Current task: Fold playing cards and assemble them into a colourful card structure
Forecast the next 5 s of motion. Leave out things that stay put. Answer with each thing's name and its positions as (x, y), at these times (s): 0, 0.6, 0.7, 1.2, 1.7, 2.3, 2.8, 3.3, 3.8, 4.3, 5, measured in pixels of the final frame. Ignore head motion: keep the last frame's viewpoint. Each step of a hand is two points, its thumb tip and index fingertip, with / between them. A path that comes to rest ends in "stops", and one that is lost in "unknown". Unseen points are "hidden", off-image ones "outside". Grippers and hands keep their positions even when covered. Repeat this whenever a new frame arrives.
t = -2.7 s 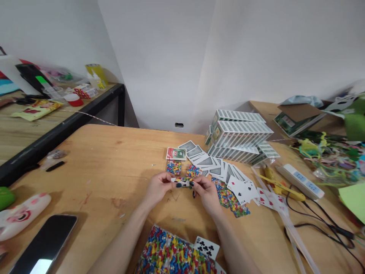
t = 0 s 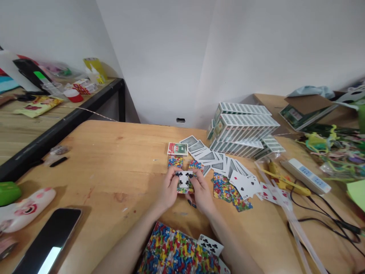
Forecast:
folded clubs playing card with colourful back: (184, 182) (184, 186) (184, 186) (182, 194) (182, 187) (181, 189) (182, 188) (185, 184) (188, 180) stops
left hand: (177, 177)/(182, 174) (177, 179)/(182, 180) (176, 179)/(181, 180) (176, 183)/(182, 186) (180, 174)/(185, 172) (183, 173)/(187, 177) (183, 172)/(190, 175) (184, 180)/(191, 174) (184, 182)/(188, 179) (181, 185)/(188, 179) (181, 185)/(186, 179)
right hand: (190, 177)/(189, 177) (191, 178)/(190, 178) (191, 178)/(189, 177) (185, 183)/(179, 188) (186, 178)/(179, 177) (187, 183)/(178, 187) (186, 184)/(182, 192) (188, 180)/(186, 189) (193, 179)/(186, 177) (191, 182)/(186, 179) (191, 182)/(189, 177)

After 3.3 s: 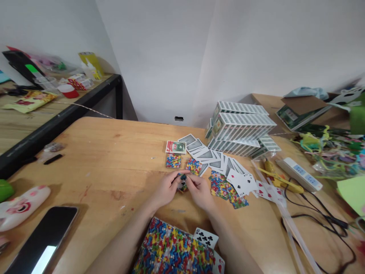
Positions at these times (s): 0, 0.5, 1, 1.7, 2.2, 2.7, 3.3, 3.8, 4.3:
left hand: (182, 178)/(189, 172) (182, 180)/(186, 177) (179, 182)/(185, 177) (178, 183)/(184, 177) (179, 182)/(185, 177) (179, 183)/(186, 176) (182, 181)/(185, 177) (179, 183)/(185, 177) (177, 186)/(185, 178)
right hand: (186, 178)/(184, 187) (191, 177)/(184, 175) (188, 180)/(184, 177) (189, 180)/(186, 175) (191, 179)/(187, 175) (194, 180)/(187, 175) (191, 180)/(187, 177) stops

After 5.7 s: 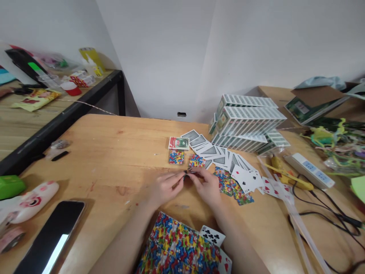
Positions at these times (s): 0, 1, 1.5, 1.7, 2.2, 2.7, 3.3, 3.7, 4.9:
left hand: (181, 181)/(187, 175) (180, 177)/(187, 170) (182, 175)/(186, 170) (183, 176)/(188, 171) (186, 177)/(191, 171) (179, 170)/(182, 167) (183, 174)/(185, 171) (183, 174)/(185, 171) (182, 176)/(185, 160)
right hand: (191, 176)/(190, 172) (193, 176)/(189, 168) (193, 174)/(190, 167) (197, 174)/(192, 167) (194, 175)/(193, 164) (193, 175)/(188, 168) stops

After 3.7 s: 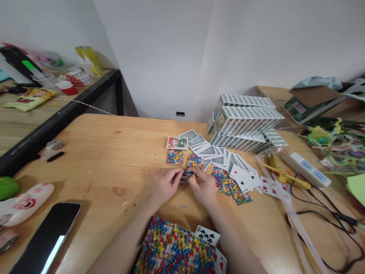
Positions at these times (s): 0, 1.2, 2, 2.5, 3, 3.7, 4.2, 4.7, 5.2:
left hand: (181, 175)/(183, 172) (180, 177)/(183, 160) (179, 177)/(184, 164) (180, 175)/(183, 165) (180, 178)/(185, 173) (180, 178)/(183, 167) (178, 174)/(181, 169) (179, 176)/(185, 171) (176, 176)/(181, 167)

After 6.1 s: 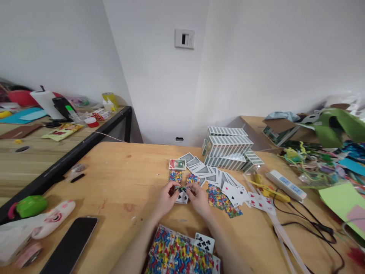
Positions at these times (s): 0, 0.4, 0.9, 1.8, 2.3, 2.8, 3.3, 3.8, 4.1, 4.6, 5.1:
folded clubs playing card with colourful back: (182, 196) (182, 196) (185, 197) (188, 208) (189, 212) (188, 206) (188, 200) (186, 200) (186, 205) (184, 205) (185, 209)
left hand: (179, 191)/(181, 188) (178, 190)/(180, 187) (181, 192)/(182, 189) (184, 199)/(190, 200) (184, 205)/(189, 207) (185, 200)/(192, 197) (184, 194)/(191, 191) (182, 194)/(190, 188) (182, 199)/(189, 194) (181, 198)/(186, 193) (182, 202)/(183, 196)
right hand: (186, 189)/(186, 189) (185, 189)/(185, 189) (186, 192)/(185, 192) (192, 200)/(191, 202) (194, 203)/(195, 204) (194, 199)/(193, 197) (189, 192)/(188, 191) (191, 192)/(188, 189) (188, 198)/(188, 195) (187, 200)/(186, 196) (187, 203)/(186, 201)

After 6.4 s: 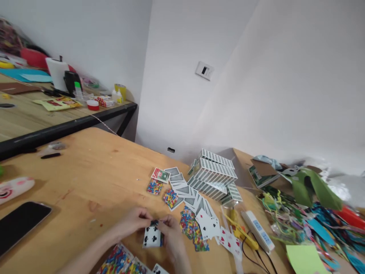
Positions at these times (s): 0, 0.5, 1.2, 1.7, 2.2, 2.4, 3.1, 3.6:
folded clubs playing card with colourful back: (152, 235) (151, 234) (158, 214) (158, 210) (159, 215) (160, 216) (159, 217) (159, 220)
left hand: (150, 223)/(152, 224) (152, 222)/(154, 222) (157, 210)/(160, 206) (154, 206)/(159, 201) (154, 210)/(161, 206) (154, 211)/(161, 207) (154, 210)/(160, 212) (154, 214)/(161, 207)
right hand: (156, 222)/(159, 223) (158, 219)/(160, 219) (162, 213)/(163, 206) (165, 208)/(162, 209) (167, 212)/(166, 202) (167, 214)/(167, 205) (165, 213)/(165, 204) (164, 214)/(162, 214)

